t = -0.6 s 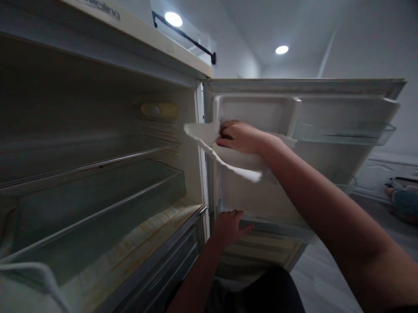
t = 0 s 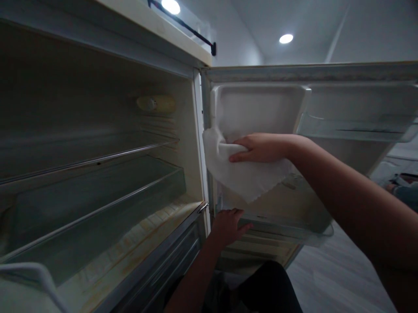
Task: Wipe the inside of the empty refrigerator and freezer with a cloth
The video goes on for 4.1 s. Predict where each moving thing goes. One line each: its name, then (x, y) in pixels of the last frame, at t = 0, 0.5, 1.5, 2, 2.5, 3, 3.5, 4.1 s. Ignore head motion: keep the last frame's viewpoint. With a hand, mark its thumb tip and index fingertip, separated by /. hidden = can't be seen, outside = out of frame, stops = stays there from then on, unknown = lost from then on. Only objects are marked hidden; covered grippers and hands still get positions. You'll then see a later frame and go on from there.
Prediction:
white cloth: (243, 171) (245, 171) (242, 152) (249, 151) (317, 43) (227, 122) (223, 139) (229, 183)
right hand: (231, 161)/(235, 155) (231, 164)/(250, 155) (246, 153)/(238, 141) (258, 144)/(261, 147) (258, 99)/(253, 94) (246, 119)/(237, 111) (229, 140)/(225, 145) (238, 185)/(222, 178)

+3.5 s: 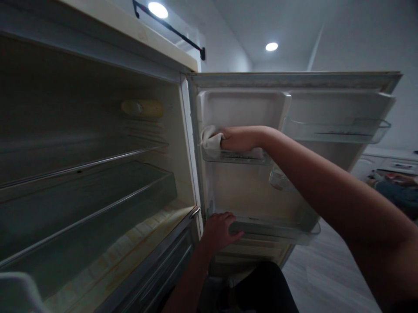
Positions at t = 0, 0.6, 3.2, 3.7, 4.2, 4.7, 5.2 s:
white cloth: (212, 143) (220, 187) hidden (332, 133) (311, 126) (300, 122) (330, 126)
left hand: (242, 233)/(237, 221) (243, 229)/(238, 220) (237, 230)/(234, 220) (237, 231)/(234, 219) (240, 229)/(236, 217) (244, 223)/(238, 214) (244, 221)/(238, 212)
right hand: (218, 143)/(215, 149) (228, 188)/(212, 181) unknown

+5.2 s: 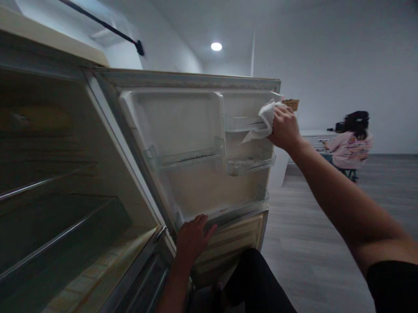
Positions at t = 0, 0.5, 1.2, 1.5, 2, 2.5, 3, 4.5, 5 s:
white cloth: (265, 120) (257, 162) (260, 160) (259, 150) (235, 174) (282, 171) (282, 172) (266, 175) (231, 171)
left hand: (213, 226)/(206, 218) (204, 240)/(200, 228) (205, 241)/(200, 231) (208, 237)/(202, 227) (208, 237)/(202, 227) (209, 234)/(203, 227) (209, 235)/(203, 227) (206, 240)/(201, 228) (206, 239)/(201, 228)
right hand: (260, 126)/(262, 121) (259, 174)/(245, 170) (272, 164)/(257, 155) (266, 154)/(255, 148) (235, 189)/(231, 178) (274, 183)/(274, 170) (266, 188)/(274, 169) (272, 171)/(271, 171) (230, 162)/(228, 154)

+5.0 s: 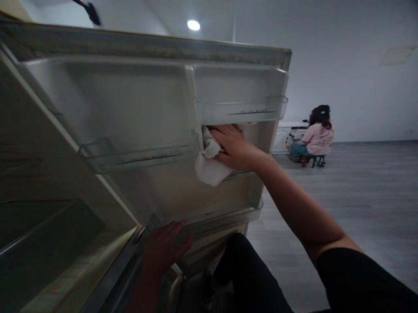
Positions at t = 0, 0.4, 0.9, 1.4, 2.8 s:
white cloth: (212, 162) (232, 154) (219, 178) (210, 200) (226, 264)
right hand: (211, 152)/(208, 144) (238, 147)/(241, 144) (214, 201)/(218, 201) (226, 179)/(217, 180) (224, 231)/(213, 224)

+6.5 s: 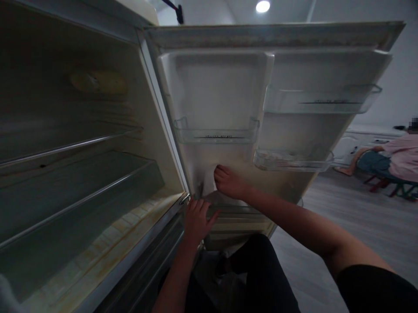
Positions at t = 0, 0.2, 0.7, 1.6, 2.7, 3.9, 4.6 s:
white cloth: (210, 180) (200, 179) (255, 188) (204, 181) (267, 180) (209, 197) (250, 203)
right hand: (216, 185)/(212, 182) (205, 185)/(199, 180) (265, 186)/(258, 185) (209, 187)/(206, 181) (277, 182)/(271, 181) (220, 206)/(217, 211) (255, 203)/(255, 207)

